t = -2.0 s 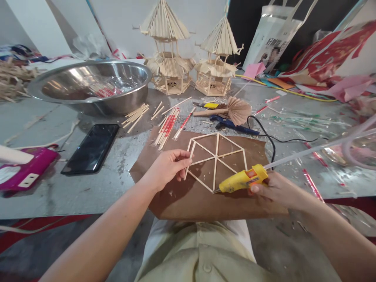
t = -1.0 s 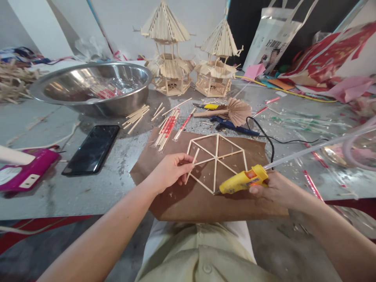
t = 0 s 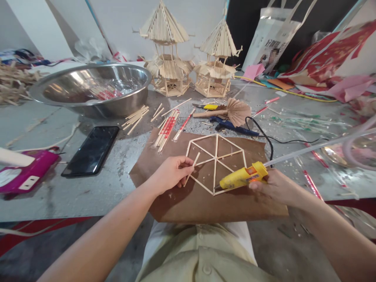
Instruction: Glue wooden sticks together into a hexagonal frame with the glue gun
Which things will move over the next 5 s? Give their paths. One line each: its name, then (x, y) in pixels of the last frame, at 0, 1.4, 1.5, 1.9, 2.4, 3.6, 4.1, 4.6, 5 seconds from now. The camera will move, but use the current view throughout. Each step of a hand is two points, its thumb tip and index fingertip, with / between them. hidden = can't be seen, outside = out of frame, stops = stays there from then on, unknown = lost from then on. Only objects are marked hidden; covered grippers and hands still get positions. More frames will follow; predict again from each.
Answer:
yellow glue gun: (246, 176) (245, 163) (245, 163) (245, 160) (245, 155) (288, 116) (254, 115) (252, 121) (258, 124)
short wooden stick: (192, 170) (192, 169) (192, 169) (192, 169) (191, 170) (192, 170) (209, 174) (213, 175) (213, 176)
left hand: (196, 169)/(195, 169) (196, 169)/(195, 170) (196, 169)/(195, 170) (196, 169)/(195, 170) (195, 169)/(195, 170) (195, 169)/(194, 169) (213, 167)/(209, 171) stops
right hand: (248, 184)/(243, 183) (246, 170)/(253, 180) (246, 170)/(251, 178) (246, 166)/(247, 170) (245, 162)/(252, 172) (291, 115)/(281, 126) (252, 113)/(252, 124) (258, 117)/(261, 119) (230, 133)/(228, 136)

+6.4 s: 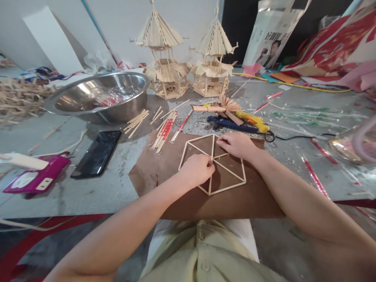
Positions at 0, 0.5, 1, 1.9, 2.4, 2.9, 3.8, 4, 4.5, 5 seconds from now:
hexagonal wooden stick frame: (213, 159) (213, 159) (213, 159) (213, 158) (212, 158) (212, 159) (210, 158) (208, 158) (198, 151) (195, 155)
short wooden stick: (211, 177) (211, 177) (211, 177) (211, 177) (210, 177) (210, 177) (208, 174) (203, 171) (188, 156) (188, 156)
left hand: (211, 166)/(208, 172) (211, 166)/(208, 172) (212, 166)/(208, 172) (210, 165)/(207, 171) (212, 165)/(208, 171) (213, 161)/(208, 171) (211, 179)/(202, 179) (203, 175)/(197, 177) (183, 159)/(180, 161) (186, 158)/(182, 160)
right hand: (219, 142)/(218, 143) (219, 142)/(219, 143) (219, 142)/(219, 143) (219, 142)/(219, 143) (219, 142)/(218, 143) (220, 141)/(219, 143) (215, 150)/(209, 150) (214, 148)/(210, 149) (211, 147)/(208, 146) (205, 151)/(207, 152)

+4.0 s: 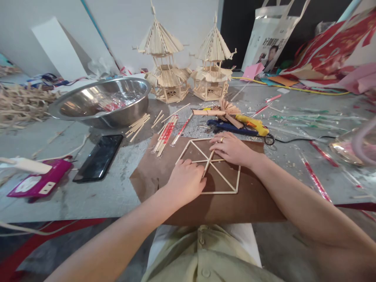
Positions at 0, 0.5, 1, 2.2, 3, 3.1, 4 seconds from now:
hexagonal wooden stick frame: (209, 161) (198, 154) (196, 158) (197, 159) (202, 153) stops
short wooden stick: (204, 174) (189, 159) (188, 160) (190, 161) (187, 153) stops
left hand: (204, 179)/(198, 180) (184, 162)/(181, 165) (187, 162)/(183, 163) (189, 162)/(186, 164) (173, 145)/(173, 147) (170, 144)/(171, 145) (144, 133)/(148, 135)
right hand: (215, 151)/(210, 152) (212, 150)/(209, 149) (206, 155)/(207, 155) (206, 158)/(209, 159) (214, 150)/(213, 150) (216, 148)/(213, 149) (223, 139)/(223, 144)

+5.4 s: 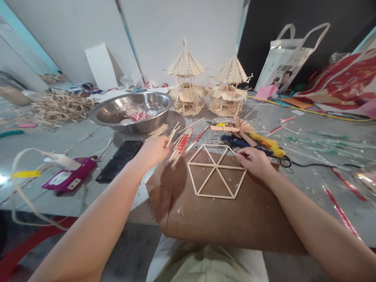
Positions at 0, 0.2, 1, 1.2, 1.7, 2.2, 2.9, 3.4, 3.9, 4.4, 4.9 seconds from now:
short wooden stick: (172, 138) (196, 157) (207, 179) stops
left hand: (165, 149)/(170, 148) (192, 164)/(192, 167) (206, 179)/(212, 177) (206, 180)/(212, 178) (209, 182)/(212, 176) stops

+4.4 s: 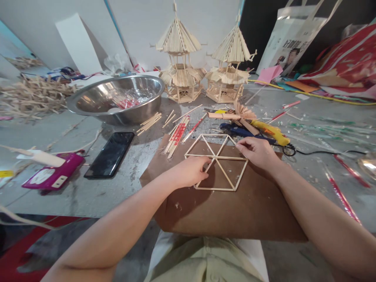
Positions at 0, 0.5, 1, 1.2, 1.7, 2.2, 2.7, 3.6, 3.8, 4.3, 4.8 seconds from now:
short wooden stick: (206, 172) (206, 172) (206, 172) (205, 172) (205, 171) (206, 172) (206, 172) (167, 140) stops
left hand: (207, 175)/(212, 165) (207, 176)/(212, 165) (207, 175)/(213, 165) (207, 175)/(212, 165) (207, 174)/(212, 165) (207, 175)/(212, 164) (207, 175)/(213, 166) (166, 143)/(167, 140) (164, 141)/(164, 141) (154, 129)/(153, 126) (158, 132)/(158, 133)

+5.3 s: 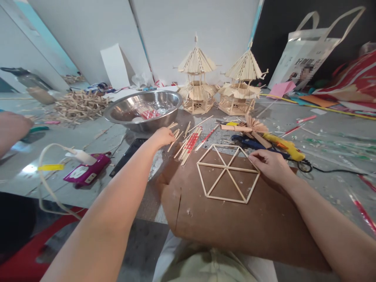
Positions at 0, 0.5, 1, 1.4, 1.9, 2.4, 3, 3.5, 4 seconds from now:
short wooden stick: (174, 141) (209, 175) (216, 180) stops
left hand: (175, 142)/(173, 143) (213, 172)/(211, 173) (218, 175)/(215, 180) stops
right hand: (251, 158)/(250, 160) (251, 157)/(250, 160) (252, 157)/(250, 159) (253, 157)/(251, 159) (252, 157)/(250, 159) (252, 157)/(250, 160) (263, 149)/(260, 150) (288, 143)/(294, 145) unknown

